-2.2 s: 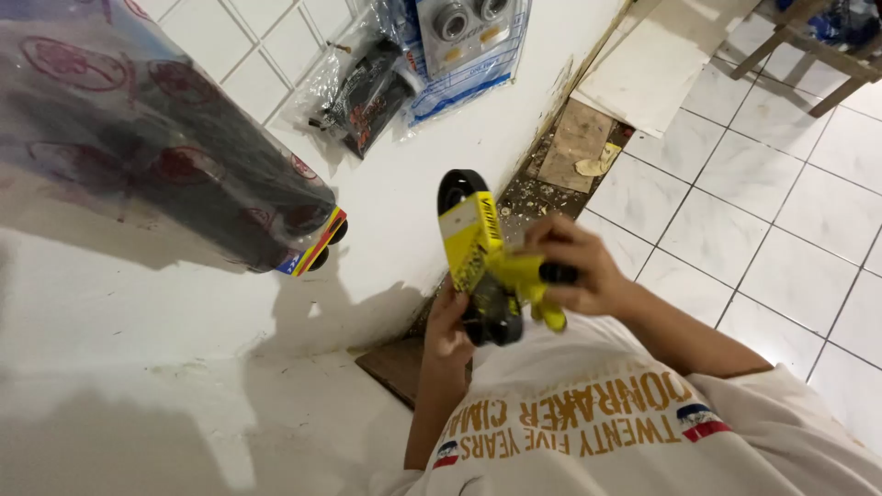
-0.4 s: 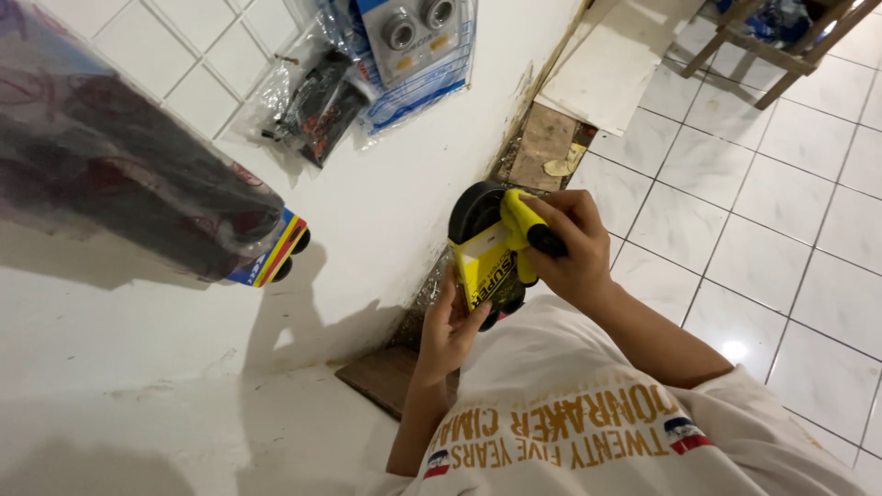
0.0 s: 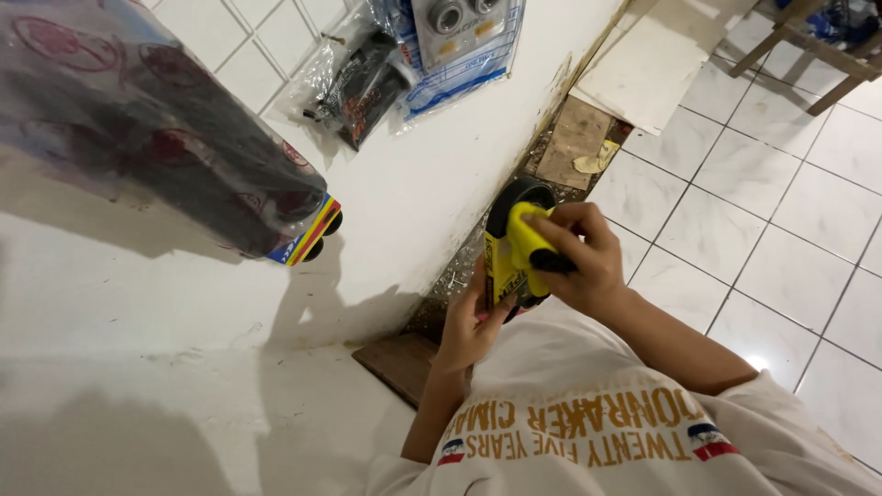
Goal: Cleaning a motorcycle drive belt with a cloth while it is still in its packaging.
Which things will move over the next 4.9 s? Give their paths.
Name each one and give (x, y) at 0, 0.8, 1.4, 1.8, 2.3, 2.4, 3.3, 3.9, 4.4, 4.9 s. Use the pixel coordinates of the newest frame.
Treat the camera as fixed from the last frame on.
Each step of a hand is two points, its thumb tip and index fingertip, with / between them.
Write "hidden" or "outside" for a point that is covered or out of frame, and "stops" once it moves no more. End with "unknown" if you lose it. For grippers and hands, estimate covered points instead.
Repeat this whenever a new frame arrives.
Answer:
black drive belt in yellow sleeve: (510, 252) (502, 254) (478, 246) (491, 248) (504, 247) (512, 245) (502, 246) (505, 244) (504, 247) (496, 243)
yellow cloth with black trim: (533, 244) (528, 222) (525, 231) (512, 243) (520, 256) (520, 267) (552, 242) (517, 241) (514, 214) (493, 246)
left hand: (511, 299)/(486, 250) (498, 298)/(473, 253) (478, 290)/(451, 248) (495, 293)/(464, 251) (507, 294)/(480, 249) (510, 296)/(483, 250) (501, 292)/(470, 244) (501, 294)/(473, 248) (502, 291)/(471, 242) (496, 290)/(465, 243)
right hand: (534, 255)/(532, 216) (529, 228)/(526, 191) (530, 240)/(521, 196) (509, 254)/(507, 211) (523, 268)/(511, 234) (515, 284)/(506, 250) (553, 249)/(552, 208) (523, 253)/(510, 218) (509, 228)/(499, 190) (501, 259)/(475, 226)

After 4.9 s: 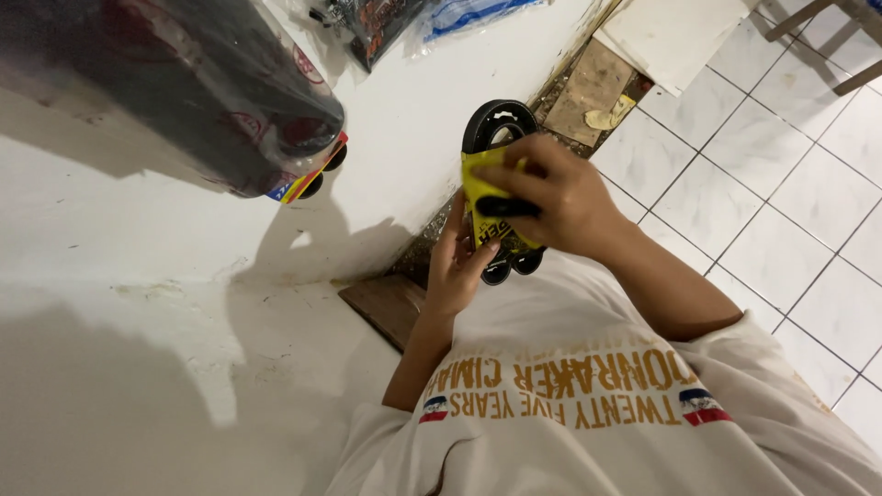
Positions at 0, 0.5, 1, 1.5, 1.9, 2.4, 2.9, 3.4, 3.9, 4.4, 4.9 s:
black drive belt in yellow sleeve: (499, 193) (501, 195) (505, 196) (502, 197) (499, 196) (503, 198) (511, 202) stops
yellow cloth with black trim: (498, 194) (510, 173) (524, 159) (505, 205) (502, 201) (511, 185) (547, 159) (534, 182) (520, 201) (547, 162) (528, 196)
left hand: (493, 242)/(465, 189) (496, 244)/(469, 189) (498, 246)/(471, 193) (495, 244)/(470, 192) (494, 245)/(467, 194) (498, 246)/(472, 193) (503, 250)/(479, 197) stops
right hand: (504, 210)/(480, 169) (508, 182)/(498, 138) (524, 172)/(517, 124) (504, 218)/(484, 176) (507, 220)/(487, 174) (507, 195)/(504, 150) (546, 170)/(545, 122) (532, 195)/(531, 148) (521, 216)/(509, 170) (550, 175)/(551, 123) (528, 211)/(516, 165)

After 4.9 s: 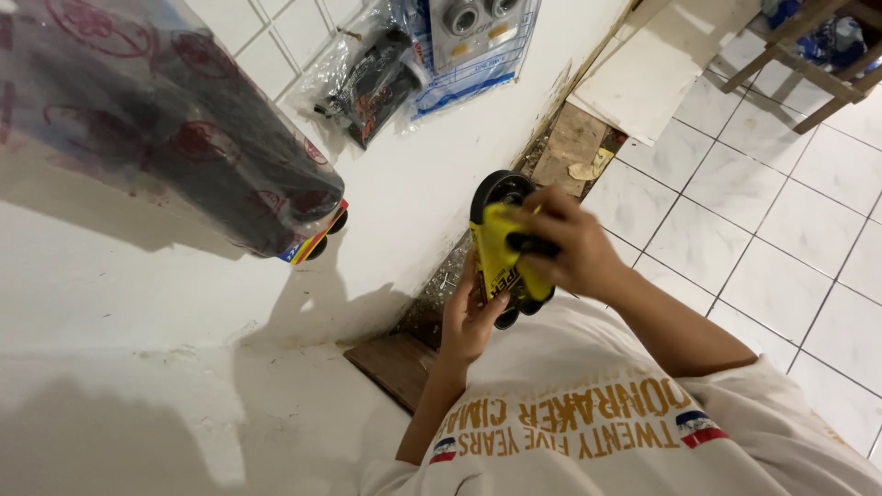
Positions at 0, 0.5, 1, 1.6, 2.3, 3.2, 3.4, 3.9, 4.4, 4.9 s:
black drive belt in yellow sleeve: (509, 251) (505, 252) (505, 253) (506, 253) (507, 253) (494, 245) (493, 244) (472, 223) (462, 224) (474, 233)
yellow cloth with black trim: (518, 242) (530, 223) (524, 226) (536, 210) (530, 214) (513, 247) (514, 240) (502, 265) (525, 276) (508, 291)
left hand: (503, 297)/(477, 250) (502, 293)/(476, 246) (503, 298)/(474, 248) (504, 293)/(476, 244) (506, 296)/(476, 249) (492, 292)/(460, 247) (489, 292)/(469, 251) (468, 267)/(450, 231) (441, 259)/(448, 225) (449, 256)/(474, 236)
right hand: (520, 256)/(504, 216) (532, 233)/(527, 201) (527, 244)/(516, 200) (538, 218)/(532, 178) (530, 225)/(532, 190) (515, 261)/(492, 222) (514, 250)/(496, 212) (500, 268)/(482, 237) (533, 283)/(512, 246) (517, 299)/(495, 263)

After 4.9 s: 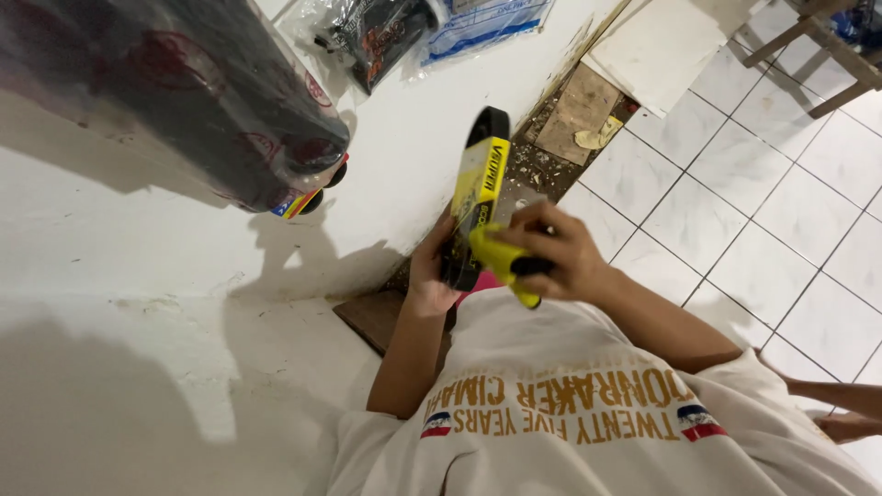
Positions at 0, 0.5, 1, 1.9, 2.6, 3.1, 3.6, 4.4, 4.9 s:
black drive belt in yellow sleeve: (477, 198) (477, 202) (476, 198) (481, 203) (482, 211) (487, 219) (513, 232) (519, 253) (525, 264)
yellow cloth with black trim: (507, 262) (503, 264) (503, 261) (504, 280) (536, 186) (547, 187) (565, 140) (582, 158) (582, 175)
left hand: (449, 221)/(476, 201) (451, 222)/(476, 208) (452, 219)/(475, 214) (454, 222)/(478, 210) (454, 225)/(478, 203) (460, 232)/(480, 200) (479, 250)/(472, 205) (483, 264)/(480, 219) (490, 273)/(491, 227)
right hand: (516, 270)/(496, 232) (504, 279)/(490, 235) (508, 271)/(492, 231) (508, 293)/(488, 255) (542, 196)/(535, 151) (554, 192)/(541, 146) (561, 131)/(548, 119) (586, 160)/(560, 145) (582, 176)/(551, 159)

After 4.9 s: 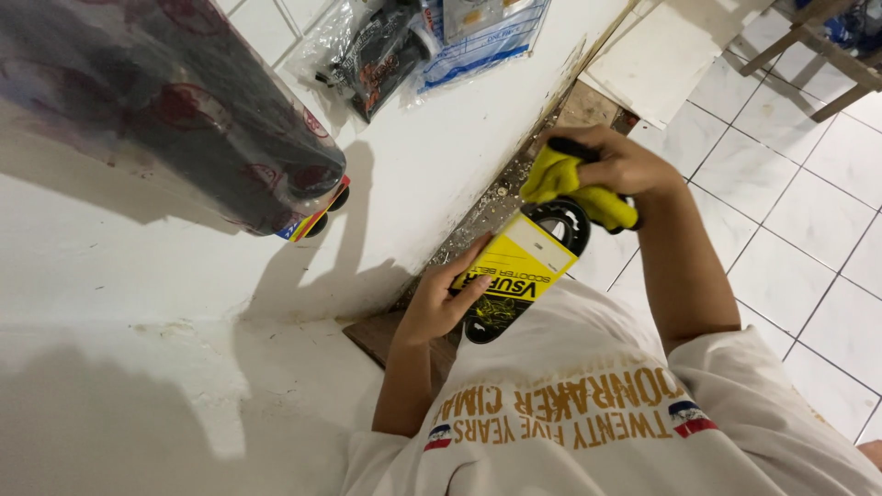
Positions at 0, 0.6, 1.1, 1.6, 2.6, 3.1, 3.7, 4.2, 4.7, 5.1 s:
black drive belt in yellow sleeve: (522, 270) (514, 267) (510, 266) (523, 281) (503, 258) (457, 215) (473, 218) (485, 225) stops
yellow cloth with black trim: (573, 180) (579, 175) (578, 176) (542, 202) (569, 182) (525, 246) (519, 245) (529, 222) (526, 191) (494, 229)
left hand: (488, 280)/(487, 236) (478, 277)/(477, 234) (475, 277)/(474, 235) (484, 288)/(486, 247) (469, 271)/(466, 231) (446, 250)/(418, 210) (449, 260)/(428, 219) (477, 266)/(442, 220) (485, 266)/(447, 226) (484, 265)/(450, 226)
right hand: (574, 182)/(542, 166) (584, 180)/(553, 167) (587, 179)/(559, 175) (546, 209)/(513, 202) (574, 185)/(552, 158) (524, 247)/(519, 221) (510, 273)/(506, 230) (526, 235)/(528, 200) (523, 199)/(521, 162) (485, 246)/(478, 210)

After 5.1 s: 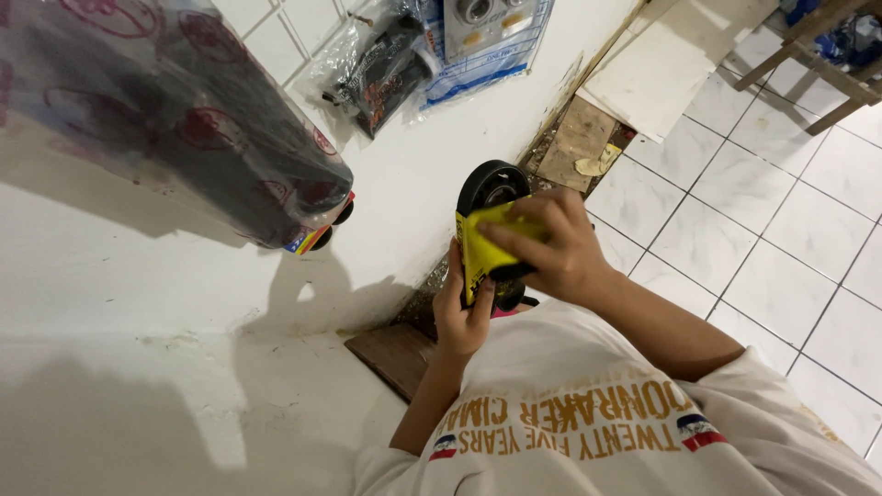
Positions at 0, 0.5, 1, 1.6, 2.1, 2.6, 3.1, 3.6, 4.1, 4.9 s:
black drive belt in yellow sleeve: (492, 238) (494, 243) (496, 243) (504, 238) (484, 242) (482, 240) (451, 231) (493, 251) (503, 247) (513, 247)
yellow cloth with black trim: (499, 242) (537, 210) (544, 222) (507, 249) (534, 229) (524, 211) (512, 293) (542, 240) (553, 227) (551, 218)
left hand: (489, 278)/(455, 241) (490, 281)/(456, 245) (487, 279)/(455, 241) (494, 278)/(463, 240) (477, 282)/(442, 244) (473, 281)/(461, 239) (411, 269)/(445, 242) (450, 279)/(497, 265) (457, 276)/(500, 254) (468, 273)/(509, 259)
right hand: (490, 259)/(482, 225) (530, 223)/(527, 186) (546, 231)/(539, 194) (493, 271)/(492, 227) (529, 241)/(523, 204) (532, 229)/(517, 186) (516, 314)/(495, 282) (532, 250)/(529, 225) (540, 232)/(536, 210) (537, 226)/(536, 196)

